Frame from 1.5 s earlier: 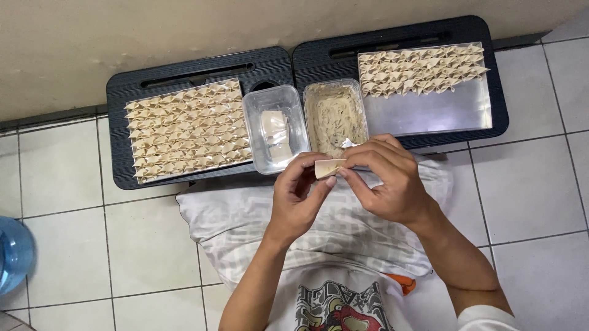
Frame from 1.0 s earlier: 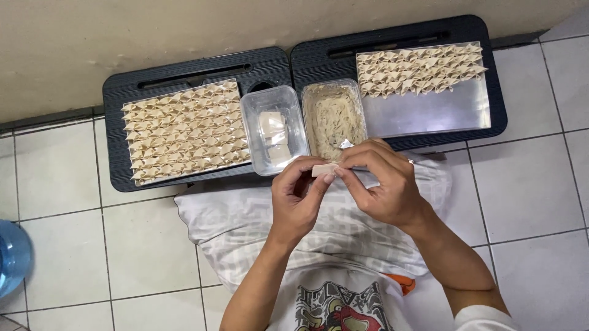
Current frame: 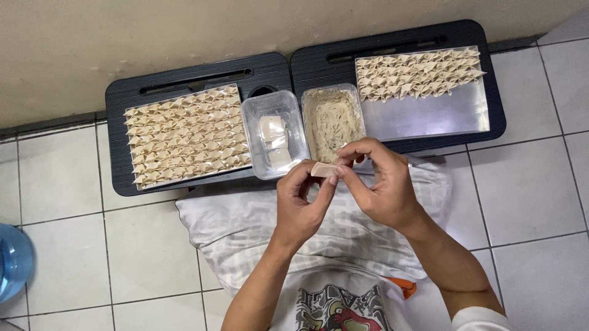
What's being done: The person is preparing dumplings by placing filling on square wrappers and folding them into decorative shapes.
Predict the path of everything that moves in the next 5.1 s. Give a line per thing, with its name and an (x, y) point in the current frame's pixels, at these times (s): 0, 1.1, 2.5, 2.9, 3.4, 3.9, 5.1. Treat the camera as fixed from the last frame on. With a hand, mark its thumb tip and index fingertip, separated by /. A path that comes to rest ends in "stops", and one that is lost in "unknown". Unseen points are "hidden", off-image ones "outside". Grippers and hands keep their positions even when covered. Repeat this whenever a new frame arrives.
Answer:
square dumpling wrapper with filling: (325, 170) (327, 171) (327, 171) (331, 168) (329, 170) (326, 172) (312, 171)
left hand: (338, 176)/(334, 178) (336, 174)/(333, 178) (338, 170)/(337, 177) (340, 172)/(339, 180) (331, 171)/(332, 177) (340, 173)/(337, 180) (319, 179)/(316, 184)
right hand: (337, 166)/(337, 154) (340, 167)/(340, 157) (340, 165)/(343, 156) (342, 162)/(344, 154) (342, 165)/(342, 156) (339, 166)/(338, 163) (324, 166)/(320, 165)

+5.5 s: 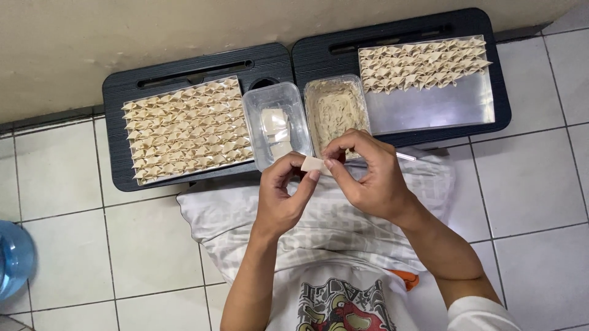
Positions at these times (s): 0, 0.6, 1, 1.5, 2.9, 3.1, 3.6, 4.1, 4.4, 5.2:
square dumpling wrapper with filling: (314, 165) (320, 165) (322, 167) (325, 171) (331, 171) (334, 174) (338, 173) (343, 180) (344, 184) (345, 194)
left hand: (319, 171)/(317, 176) (312, 170)/(307, 169) (315, 179)/(314, 176) (319, 182)/(319, 176) (328, 181)/(332, 175) (329, 182)/(337, 179) (333, 187)/(340, 184) (327, 183)/(336, 185) (335, 187)/(336, 183) (336, 189)/(338, 197)
right hand: (327, 159)/(323, 158) (331, 158)/(326, 154) (332, 158)/(328, 155) (331, 161)/(329, 156) (341, 161)/(342, 150) (340, 163)/(340, 152) (345, 168)/(344, 157) (351, 171)/(351, 158) (347, 177)/(347, 161) (347, 188)/(345, 178)

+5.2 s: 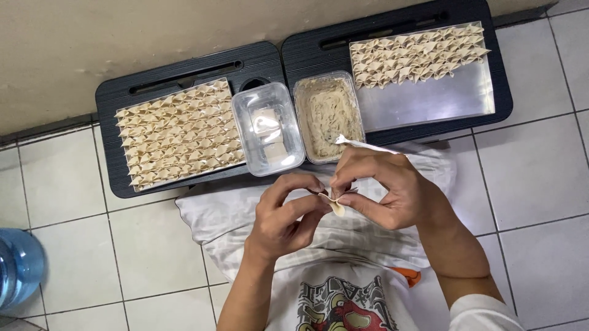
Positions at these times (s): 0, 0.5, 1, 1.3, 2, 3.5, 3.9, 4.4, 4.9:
square dumpling wrapper with filling: (335, 203) (333, 206) (327, 182) (322, 178) (312, 168) (304, 171) (304, 174) (304, 179) (306, 182)
left hand: (327, 197)/(328, 206) (330, 200)/(320, 192) (332, 190)/(319, 185) (327, 186)/(323, 185) (311, 178)/(306, 178) (308, 178)/(301, 181) (308, 179)/(301, 181) (314, 185)/(303, 187) (310, 190)/(300, 191)
right hand: (337, 197)/(333, 187) (337, 200)/(327, 193) (330, 183)/(333, 166) (327, 179)/(331, 164) (325, 175)/(332, 173) (317, 179)/(314, 177) (318, 184)/(312, 181) (328, 184)/(319, 184) (326, 185)/(315, 185)

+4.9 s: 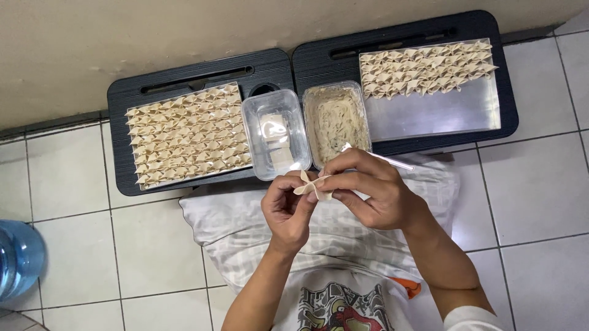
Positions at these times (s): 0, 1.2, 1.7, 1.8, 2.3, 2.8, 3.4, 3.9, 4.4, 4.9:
square dumpling wrapper with filling: (312, 186) (316, 193) (321, 200) (323, 199) (330, 209) (329, 211) (330, 212) stops
left hand: (316, 194)/(306, 194) (318, 197)/(312, 196) (321, 202)/(319, 199) (321, 202)/(318, 199) (323, 205)/(325, 205) (325, 204)/(325, 206) stops
right hand: (332, 189)/(321, 189) (331, 196)/(321, 195) (329, 199)/(329, 194) (331, 200)/(331, 192) (334, 207)/(341, 188) (333, 210)/(341, 197) (335, 209)/(341, 199) (334, 209)/(343, 196) (335, 209)/(343, 199) (335, 209)/(343, 203)

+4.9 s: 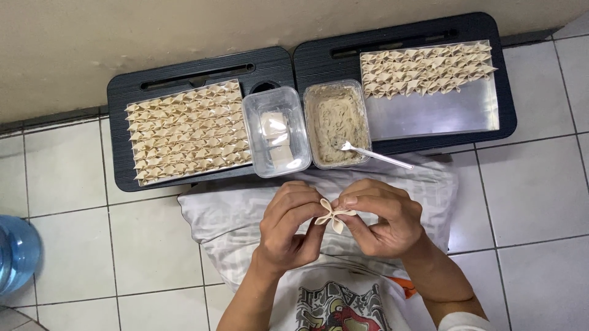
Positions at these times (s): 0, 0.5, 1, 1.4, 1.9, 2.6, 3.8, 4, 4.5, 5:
square dumpling wrapper with filling: (333, 215) (338, 220) (336, 221) (339, 212) (345, 213) (359, 205) (484, 86) (482, 84) stops
left hand: (328, 207)/(329, 210) (325, 212)/(331, 209) (326, 214)/(328, 215) (323, 219)/(318, 206) (336, 209)/(336, 209) (347, 201)/(355, 202) (380, 190)/(385, 187) (377, 190)/(384, 187) (367, 194)/(374, 191) (362, 204)/(370, 202)
right hand: (338, 208)/(345, 202) (342, 214)/(344, 189) (338, 217)/(340, 188) (343, 211)/(350, 189) (347, 210)/(357, 201) (364, 198)/(354, 194) (477, 94)/(477, 88) (476, 93)/(476, 86) (504, 102)/(510, 87) (475, 108)/(486, 91)

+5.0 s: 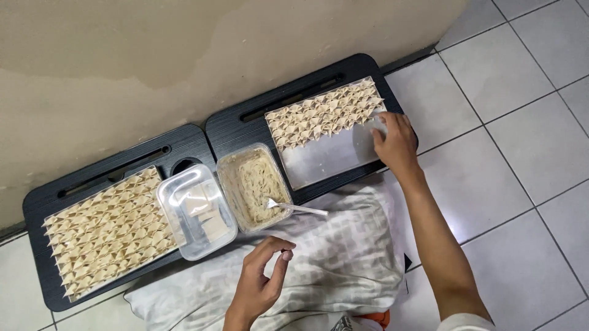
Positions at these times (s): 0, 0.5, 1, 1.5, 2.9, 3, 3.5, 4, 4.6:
left hand: (287, 256)/(294, 251) (274, 267)/(280, 263) (243, 268)/(248, 262) (223, 249)/(211, 236) (223, 239)/(217, 241) (227, 240)/(216, 241) (228, 237)/(215, 228) (222, 230)/(220, 230) (212, 232)/(209, 232)
right hand: (375, 131)/(377, 117) (366, 122)/(374, 117) (343, 158)/(348, 150) (236, 237)/(226, 222) (232, 233)/(233, 228) (231, 234)/(231, 229) (229, 239)/(227, 234) (226, 229)/(219, 213) (232, 221)/(219, 184)

